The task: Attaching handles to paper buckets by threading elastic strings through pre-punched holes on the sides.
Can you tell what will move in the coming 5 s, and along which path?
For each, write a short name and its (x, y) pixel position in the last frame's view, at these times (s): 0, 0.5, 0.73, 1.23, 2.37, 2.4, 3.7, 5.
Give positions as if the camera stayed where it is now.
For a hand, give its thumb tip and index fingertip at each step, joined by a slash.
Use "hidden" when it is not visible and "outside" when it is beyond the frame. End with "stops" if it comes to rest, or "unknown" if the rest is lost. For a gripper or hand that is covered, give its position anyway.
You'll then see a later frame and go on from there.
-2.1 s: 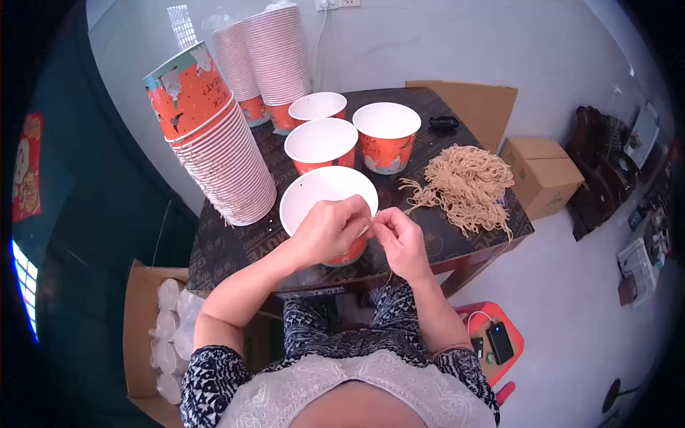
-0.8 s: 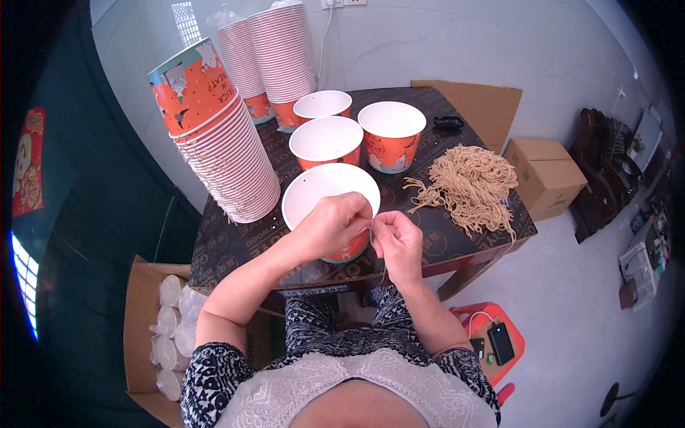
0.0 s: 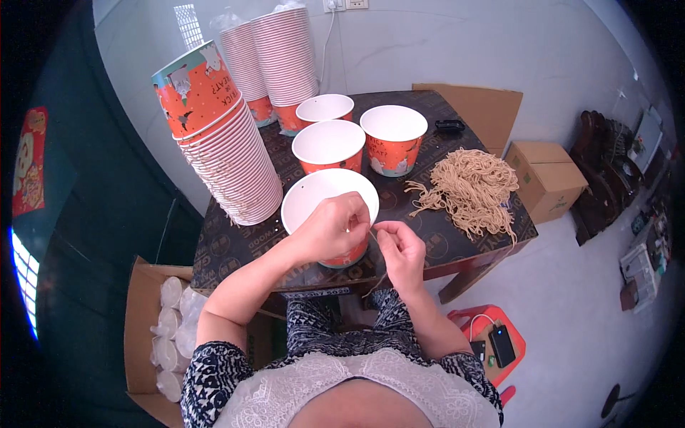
orange paper bucket: (330, 212) (330, 216) (330, 217) (332, 210) (350, 210) stops
tan string: (376, 238) (384, 233) (403, 226) (396, 220) (374, 223) (374, 222) (373, 217) (377, 208)
left hand: (362, 228)/(361, 223) (316, 212)/(331, 211) (274, 226)/(299, 220) (368, 234)/(373, 209) (376, 255)/(370, 261) (375, 253)/(369, 260) (353, 212)/(359, 207) (359, 218)/(358, 221)
right hand: (378, 229)/(375, 229) (388, 236)/(390, 237) (412, 227)/(405, 230) (411, 239)/(387, 234) (388, 255)/(387, 247) (389, 253)/(389, 249) (381, 243)/(387, 247) (385, 239)/(389, 222)

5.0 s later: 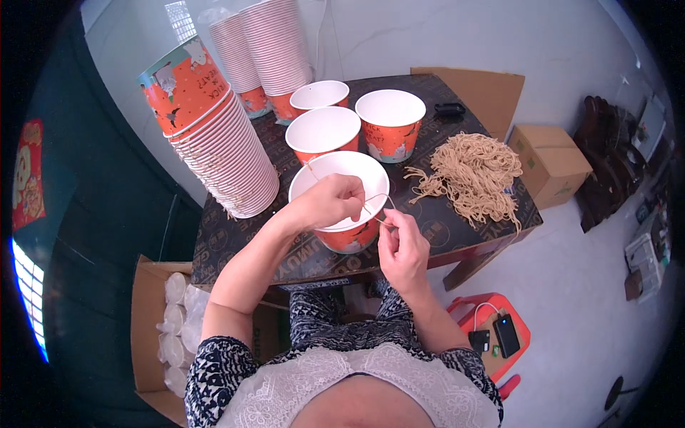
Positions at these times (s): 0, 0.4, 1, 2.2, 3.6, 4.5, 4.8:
tan string: (375, 197) (373, 198) (376, 202) (378, 206) (372, 194) (373, 222) (376, 208)
left hand: (356, 208)/(355, 211) (358, 205)/(359, 208) (364, 201)/(362, 202) (347, 233)/(350, 230) (376, 221)/(375, 219) (374, 217)/(368, 215) (373, 221)/(367, 217)
right hand: (383, 228)/(387, 211) (380, 223)/(382, 210) (392, 212)/(383, 217) (399, 210)/(396, 217) (377, 198)/(373, 191) (379, 224)/(383, 224) (385, 212)/(384, 206)

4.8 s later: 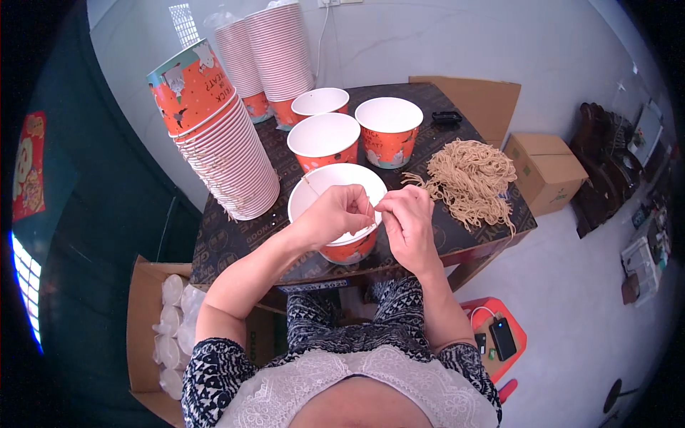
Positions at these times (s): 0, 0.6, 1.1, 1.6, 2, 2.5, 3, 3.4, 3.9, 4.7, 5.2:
tan string: (375, 210) (372, 217) (371, 218) (370, 218) (371, 220) (374, 216) (369, 217) (371, 214) (372, 219) (367, 195) (366, 192)
left hand: (372, 222)/(365, 218) (371, 219)/(362, 215) (366, 218)/(360, 216) (367, 211)/(364, 211) (366, 212)/(366, 210) (370, 219)/(369, 213) (362, 234)/(361, 229) (365, 228)/(363, 222) (365, 231)/(365, 223) (351, 239)/(352, 235) (305, 270)/(265, 233)
right hand: (383, 214)/(383, 208) (380, 221)/(378, 215) (391, 230)/(394, 225) (375, 236)/(376, 234) (393, 228)/(393, 224) (381, 220)/(384, 219) (379, 218)/(383, 216) (379, 229)/(379, 226) (380, 226)/(379, 228) (400, 211)/(399, 207) (368, 245)/(372, 240)

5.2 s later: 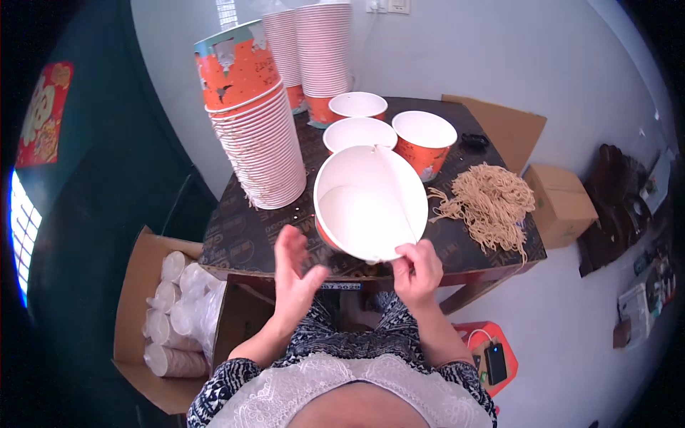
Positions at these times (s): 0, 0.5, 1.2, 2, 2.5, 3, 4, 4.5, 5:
orange paper bucket: (369, 204) (291, 228) (187, 24) (248, 57) (239, 66) stops
tan string: (399, 200) (318, 217) hidden hidden hidden hidden hidden hidden hidden
orange paper bucket: (360, 136) (360, 136) (360, 136) (360, 136) (360, 136) (357, 154) (386, 210) (374, 203) (376, 198)
left hand: (327, 268)/(289, 225) (282, 285)/(241, 240) (175, 59)/outside (262, 61)/(245, 15) (304, 119)/(310, 92) (340, 163)/(340, 156) (350, 185)/(352, 189) (354, 202)/(353, 200) (357, 215)/(355, 210)
right hand: (393, 252)/(399, 248) (332, 287)/(330, 278) (390, 237)/(385, 232) (384, 241)/(379, 239) (381, 243)/(378, 240) (381, 243)/(377, 240) (426, 203)/(429, 183) (391, 209)/(397, 188) (392, 218)/(400, 209)

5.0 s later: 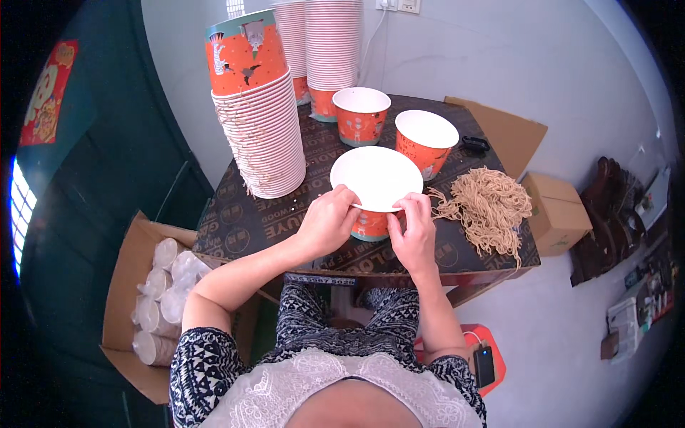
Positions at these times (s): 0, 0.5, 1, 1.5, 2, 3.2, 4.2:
orange paper bucket: (376, 194) (379, 187) (380, 194) (380, 194) (391, 189) (405, 194) (379, 223)
left hand: (356, 210)/(354, 205) (377, 190)/(382, 189) (384, 214)/(389, 216) (391, 214)/(386, 215) (337, 161)/(336, 162) (303, 194)/(303, 192) (359, 182)/(369, 184)
right hand: (391, 215)/(399, 206) (389, 217)/(397, 209) (395, 215)/(405, 208) (393, 214)/(405, 207) (404, 215)/(417, 210) (432, 212)/(425, 202) (422, 209)/(421, 205)

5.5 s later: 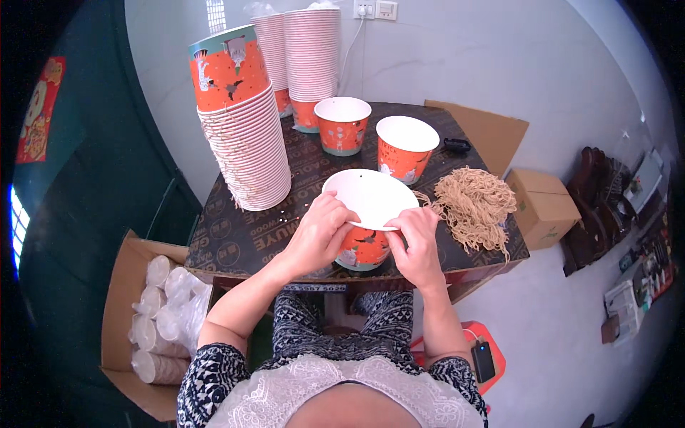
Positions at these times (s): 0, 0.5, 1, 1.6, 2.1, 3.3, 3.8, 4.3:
orange paper bucket: (368, 217) (363, 218) (361, 218) (363, 215) (365, 215) (355, 204) stops
left hand: (347, 224)/(353, 221) (350, 247)/(353, 242) (368, 243)/(370, 243) (372, 242)/(361, 244) (373, 244)/(363, 246) (278, 202)/(279, 206) (280, 212)/(278, 213) (300, 230)/(302, 217)
right hand: (389, 234)/(391, 228) (381, 245)/(382, 240) (376, 246)/(384, 227) (374, 247)/(381, 230) (375, 247)/(379, 233) (398, 239)/(404, 220) (411, 246)/(410, 241) (407, 238)/(408, 237)

